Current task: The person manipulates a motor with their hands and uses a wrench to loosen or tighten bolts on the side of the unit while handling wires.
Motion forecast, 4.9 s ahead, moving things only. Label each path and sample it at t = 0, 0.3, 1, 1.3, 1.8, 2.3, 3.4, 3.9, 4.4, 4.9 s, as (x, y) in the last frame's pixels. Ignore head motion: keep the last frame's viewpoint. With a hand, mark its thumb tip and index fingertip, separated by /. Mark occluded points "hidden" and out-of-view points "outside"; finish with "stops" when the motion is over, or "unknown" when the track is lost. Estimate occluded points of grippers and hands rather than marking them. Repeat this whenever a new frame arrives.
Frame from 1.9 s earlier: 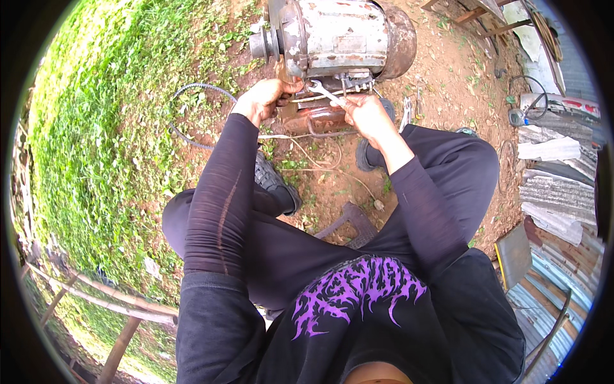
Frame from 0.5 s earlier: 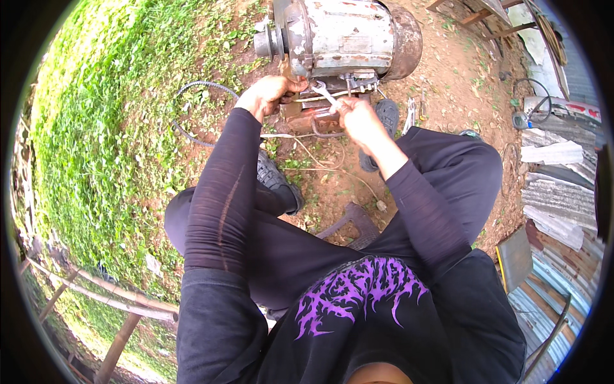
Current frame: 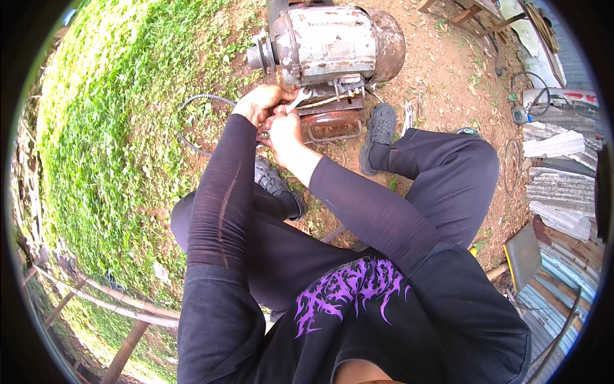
silver combination wrench: (292, 106) (315, 118) (337, 103) (340, 100) (322, 110) (294, 107) (338, 97) (336, 99) (319, 109) (295, 112)
right hand: (284, 109)/(281, 110) (314, 130)/(308, 128) (348, 115)/(339, 114) (355, 106)/(346, 106) (325, 123)/(321, 127) (273, 117)/(270, 117) (350, 102)/(349, 105) (347, 99)/(346, 103) (318, 117)/(315, 124) (287, 113)/(279, 119)

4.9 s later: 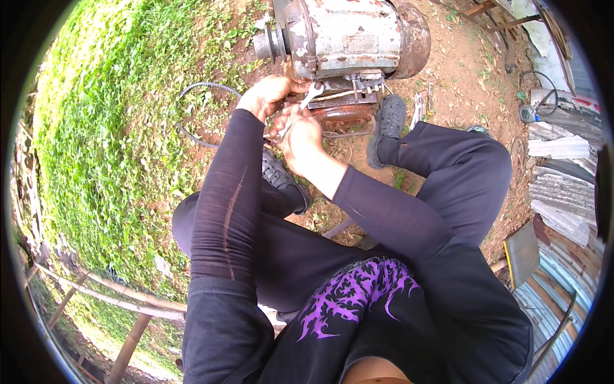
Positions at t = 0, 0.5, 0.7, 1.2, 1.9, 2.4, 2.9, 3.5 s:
silver combination wrench: (302, 106) (345, 104) (346, 99) (331, 105) (307, 102) (338, 113) (340, 94) (323, 102)
right hand: (293, 107)/(285, 113) (353, 113)/(345, 117) (355, 101)/(347, 108) (335, 109)/(327, 117) (307, 105)/(294, 111) (342, 124)/(335, 127) (347, 98)/(339, 110) (327, 101)/(318, 121)

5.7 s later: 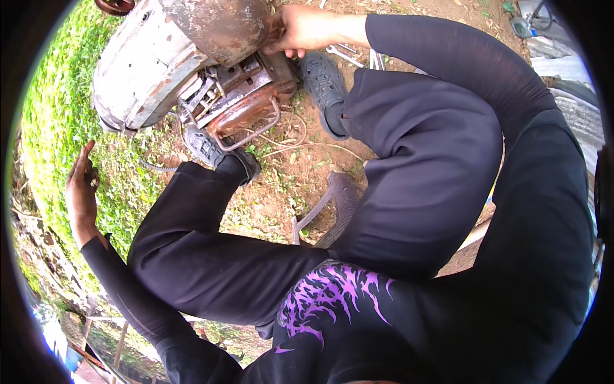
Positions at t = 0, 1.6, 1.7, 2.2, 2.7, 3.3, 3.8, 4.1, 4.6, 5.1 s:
left hand: (82, 154)/(89, 141) (129, 160)/(123, 144) (133, 164)/(126, 148) (150, 158)/(145, 146) (202, 167)/(198, 157) (208, 164)/(204, 152) (212, 166)/(204, 150) (213, 169)/(206, 152) (212, 168)/(202, 151) (215, 162)/(202, 148)
right hand: (266, 53)/(261, 45) (250, 57)/(246, 43) (256, 59)/(248, 44) (253, 68)/(242, 39) (253, 62)/(244, 46) (257, 62)/(253, 52) (259, 65)/(258, 52) (250, 65)/(248, 47) (261, 72)/(248, 45) (253, 65)/(249, 50)

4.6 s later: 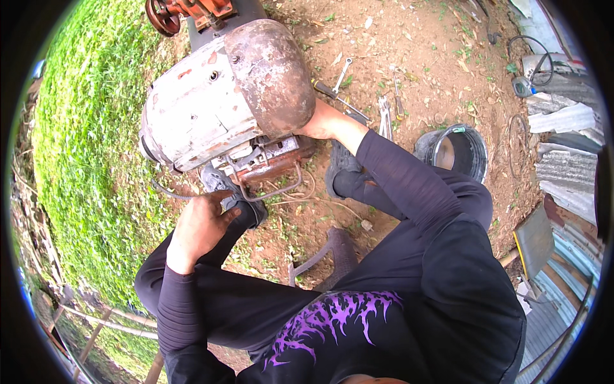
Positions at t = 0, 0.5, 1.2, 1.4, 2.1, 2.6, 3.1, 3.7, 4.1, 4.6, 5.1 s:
left hand: (236, 214)/(228, 196) (240, 209)/(228, 193) (239, 214)/(227, 194) (239, 216)/(228, 194) (242, 216)/(232, 199) (275, 206)/(272, 192) (283, 205)/(276, 187) (286, 207)/(273, 193) (288, 205)/(268, 201) (285, 198)/(278, 181) (312, 173)/(316, 163)
right hand: (287, 133)/(278, 103) (283, 127)/(280, 110) (284, 128)/(286, 113) (288, 127)/(288, 116) (293, 115)/(293, 116) (292, 128)/(301, 127) (292, 129)/(301, 122) (283, 135)/(280, 123) (283, 140)/(279, 126) (283, 133)/(288, 125) (279, 120)/(286, 120)

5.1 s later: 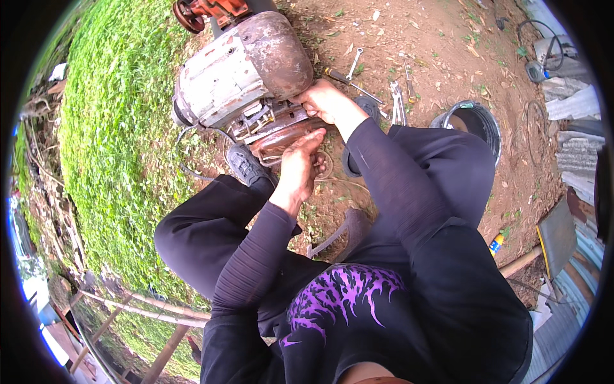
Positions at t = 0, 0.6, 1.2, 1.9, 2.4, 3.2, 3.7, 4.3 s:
left hand: (319, 138)/(324, 132) (308, 134)/(313, 129) (309, 148)/(316, 144) (298, 163)/(302, 161) (298, 159)/(302, 154) (300, 158)/(301, 150) stops
right hand: (291, 97)/(297, 96) (291, 97)/(298, 97) (379, 40)/(381, 45) (364, 80)/(368, 82) (303, 96)/(298, 89) (304, 106)/(292, 92) (374, 59)/(367, 59) (394, 113)/(392, 111)

